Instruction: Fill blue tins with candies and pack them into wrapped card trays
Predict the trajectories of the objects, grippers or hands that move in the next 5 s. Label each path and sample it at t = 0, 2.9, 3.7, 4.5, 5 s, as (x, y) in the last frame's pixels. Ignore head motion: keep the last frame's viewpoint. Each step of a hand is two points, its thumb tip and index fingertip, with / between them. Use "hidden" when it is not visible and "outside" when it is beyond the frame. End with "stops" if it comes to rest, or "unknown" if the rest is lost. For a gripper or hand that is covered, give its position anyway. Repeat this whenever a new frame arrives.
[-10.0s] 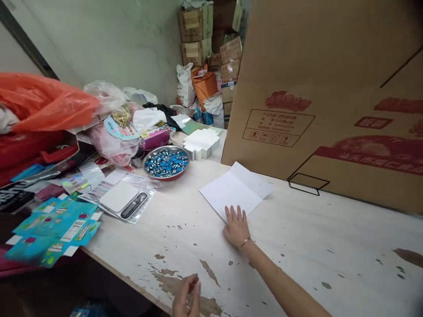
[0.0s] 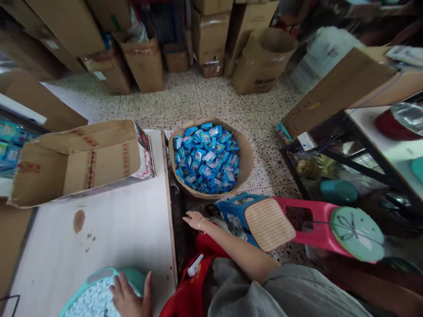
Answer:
bunch of blue candy boxes: hidden hidden (217, 176) (194, 183) (135, 201)
right hand: (183, 217)/(184, 215) (215, 168)/(225, 165) (218, 174)/(223, 171) (195, 175)/(197, 174) (174, 183)/(175, 177)

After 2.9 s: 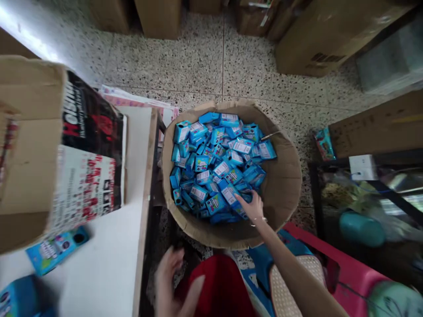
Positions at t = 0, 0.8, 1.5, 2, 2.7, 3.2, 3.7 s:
bunch of blue candy boxes: hidden (229, 196) (198, 261) outside hidden hidden hidden
right hand: (234, 196)/(248, 189) (230, 194)/(237, 187) (201, 235)/(205, 221) (152, 249)/(160, 222) (223, 213)/(223, 196) (226, 209)/(230, 193) (239, 208)/(244, 194)

